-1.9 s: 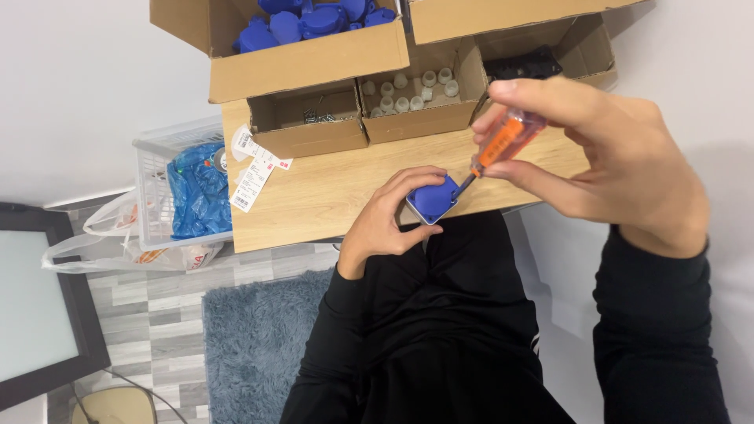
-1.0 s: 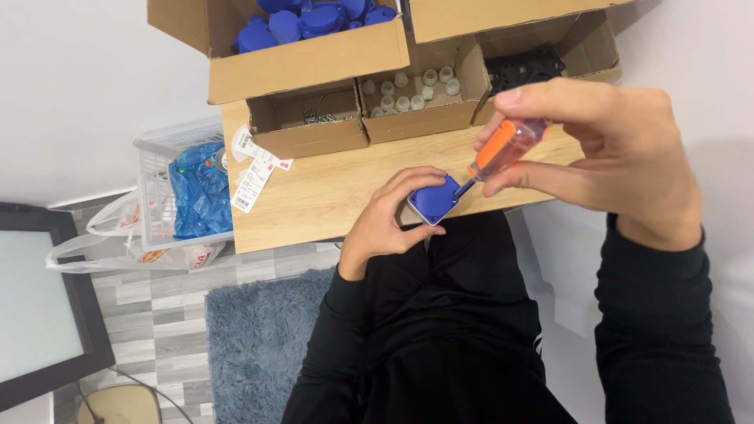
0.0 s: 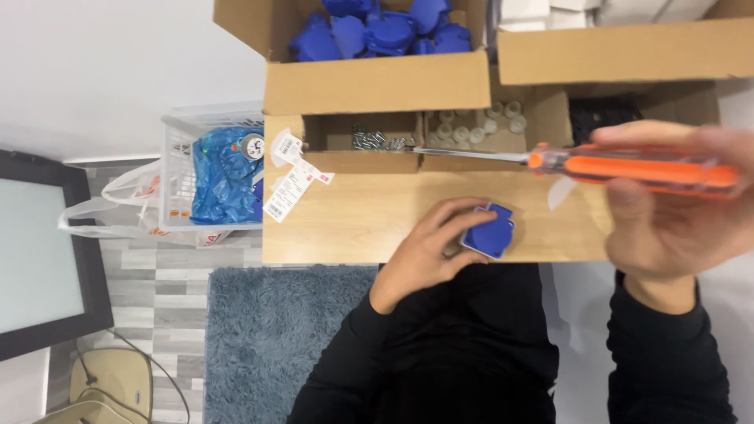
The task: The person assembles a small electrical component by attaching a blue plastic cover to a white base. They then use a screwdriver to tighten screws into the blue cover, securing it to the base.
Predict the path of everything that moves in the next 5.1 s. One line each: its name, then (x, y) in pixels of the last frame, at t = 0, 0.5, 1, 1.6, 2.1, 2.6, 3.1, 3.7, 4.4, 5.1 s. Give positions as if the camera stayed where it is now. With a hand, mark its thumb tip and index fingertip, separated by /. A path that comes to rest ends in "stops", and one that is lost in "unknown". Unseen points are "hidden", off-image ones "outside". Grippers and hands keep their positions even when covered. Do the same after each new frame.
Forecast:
orange-handled screwdriver: (583, 164) (439, 134) (456, 146) (649, 279) (661, 327) (677, 342) (718, 314) (694, 274) (649, 259) (638, 247)
small metal screw: hidden hidden hidden (446, 220) (448, 273) (453, 288) (498, 310) (530, 303) (529, 309) (524, 295)
left hand: (488, 259)/(492, 214) (485, 246)/(488, 209) (491, 259)/(491, 212) (425, 237)/(421, 204) (445, 271)/(448, 249) (448, 274)/(453, 268) (479, 276)/(492, 251) (477, 269)/(503, 235) (491, 279)/(504, 237) (490, 279)/(503, 236)
right hand: (626, 172)/(705, 135) (444, 149)/(453, 142) (455, 163)/(486, 147) (716, 321)/outside (750, 379)/outside outside outside (727, 259)/outside (622, 261)/(736, 210) (565, 236)/(690, 186)

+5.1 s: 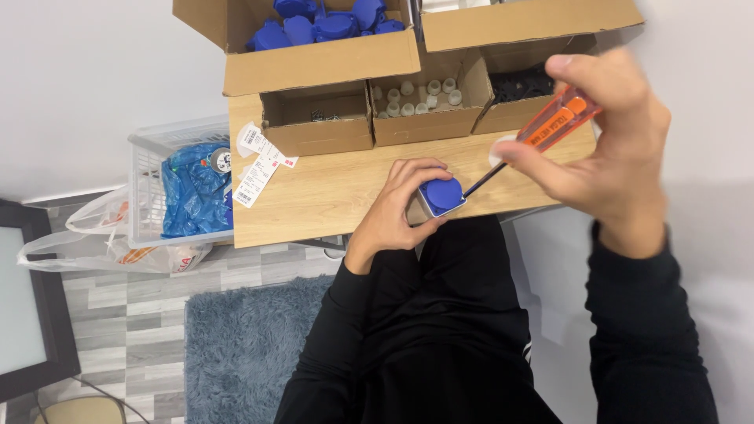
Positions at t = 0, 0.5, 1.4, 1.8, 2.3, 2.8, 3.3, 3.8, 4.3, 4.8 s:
right hand: (489, 143)/(560, 68) (524, 154)/(569, 67) (521, 158)/(570, 71) (508, 126)/(580, 85) (545, 160)/(566, 77) (486, 141)/(563, 78) (543, 161)/(559, 74) (489, 144)/(550, 80) (529, 162)/(555, 64) (489, 134)/(548, 80)

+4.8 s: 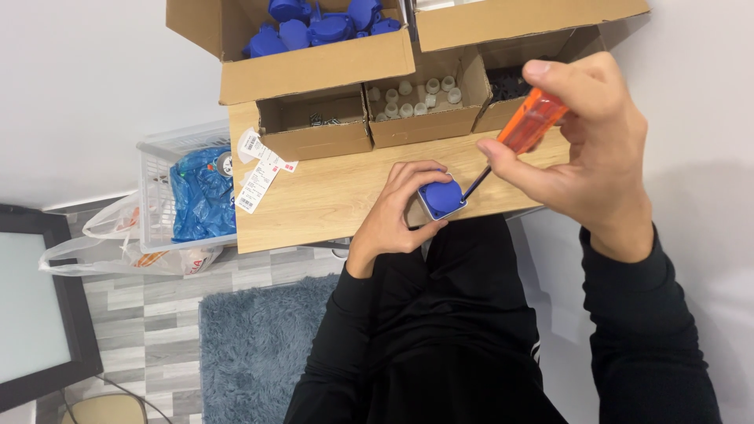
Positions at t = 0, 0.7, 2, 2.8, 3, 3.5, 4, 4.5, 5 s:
orange-handled screwdriver: (522, 132) (524, 129) (518, 139) (514, 136) (521, 140) (524, 138) (531, 137) (519, 135) (572, 114)
right hand: (481, 134)/(537, 78) (488, 146)/(530, 69) (513, 171)/(507, 79) (477, 152)/(516, 77) (530, 159)/(533, 66) (481, 135)/(535, 85) (537, 157)/(530, 71) (487, 148)/(538, 79) (620, 103)/(592, 92)

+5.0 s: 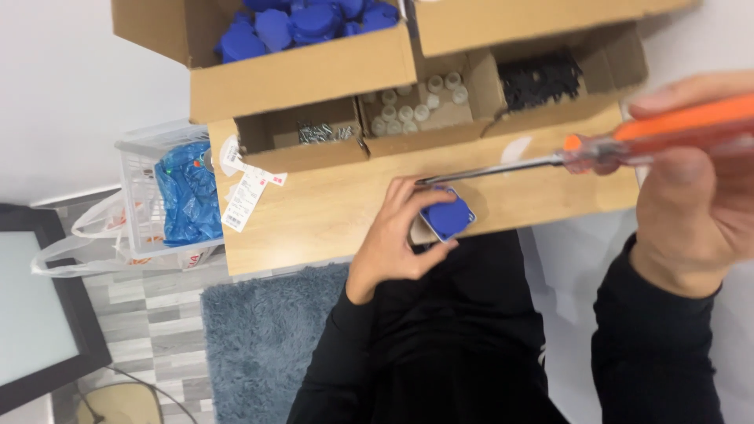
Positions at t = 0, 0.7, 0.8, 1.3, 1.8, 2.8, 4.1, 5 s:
orange-handled screwdriver: (613, 150) (418, 107) (432, 130) (389, 111) (459, 132) (584, 282) (637, 263) (603, 197)
white socket base with blue cover: (445, 216) (451, 192) (448, 193) (449, 195) (451, 200) (453, 215) (457, 217) (454, 221)
small metal screw: hidden hidden hidden hidden (315, 110) (394, 258) hidden (486, 271)
left hand: (456, 242)/(452, 197) (440, 212)/(442, 180) (438, 211)/(442, 179) (440, 212)/(439, 181) (449, 228)/(435, 183) (396, 252)/(398, 237) (475, 246)/(477, 210) (465, 250)/(470, 196)
right hand: (682, 149)/(637, 119) (450, 128)/(469, 76) (449, 146)/(439, 107) (409, 129)/(417, 97) (490, 143)/(547, 125) (636, 296)/(719, 285) (635, 251)/(735, 219) (607, 178)/(699, 127)

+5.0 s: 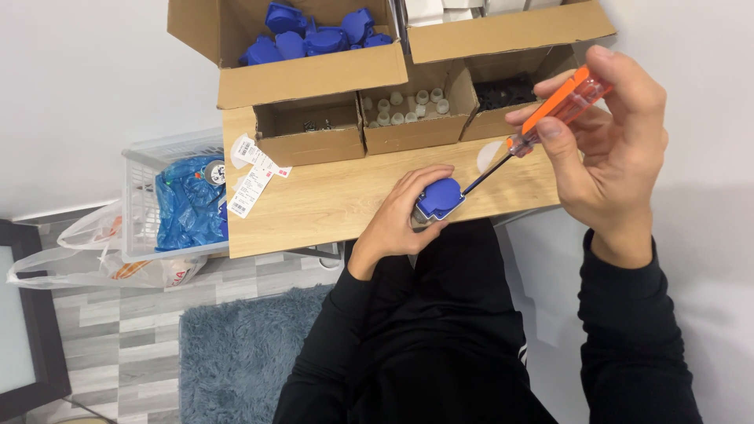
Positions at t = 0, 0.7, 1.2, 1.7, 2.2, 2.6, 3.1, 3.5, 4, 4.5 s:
orange-handled screwdriver: (542, 125) (540, 128) (541, 125) (542, 140) (538, 139) (538, 136) (549, 141) (536, 138) stops
right hand: (545, 116)/(589, 60) (498, 124)/(577, 62) (545, 140)/(578, 50) (486, 145)/(574, 75) (535, 159)/(569, 71) (496, 140)/(564, 75) (552, 153)/(568, 75) (503, 156)/(557, 80) (476, 149)/(557, 90) (521, 158)/(555, 75)

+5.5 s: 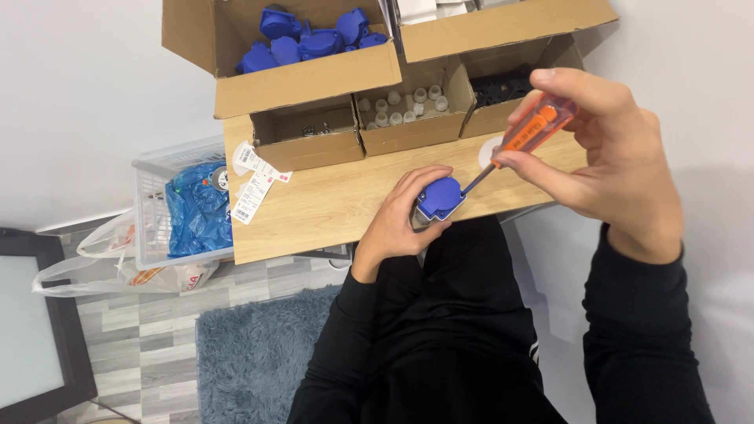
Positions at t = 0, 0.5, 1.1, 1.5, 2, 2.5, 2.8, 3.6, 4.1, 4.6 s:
orange-handled screwdriver: (523, 138) (521, 151) (522, 144) (528, 151) (530, 153) (518, 115) (447, 109) (369, 111) (421, 117) (429, 144)
white socket base with blue cover: (438, 198) (438, 199) (440, 199) (440, 199) (440, 198) (437, 197) (426, 202) (424, 191) (421, 184) (430, 198)
small metal screw: hidden hidden hidden hidden hidden hidden hidden hidden (307, 112) (319, 133)
left hand: (452, 223)/(449, 172) (453, 223)/(450, 173) (453, 223)/(451, 173) (452, 224)/(450, 173) (453, 223)/(449, 174) (457, 223)/(445, 170) (460, 230)/(439, 182) (455, 221)/(430, 168) (448, 206)/(421, 157) (358, 177)/(349, 165)
right hand: (497, 161)/(539, 79) (459, 159)/(542, 98) (495, 167)/(535, 90) (468, 169)/(547, 99) (501, 172)/(550, 98) (526, 107)/(603, 75) (457, 113)/(509, 86) (364, 118)/(374, 92) (437, 122)/(477, 104) (442, 149)/(478, 136)

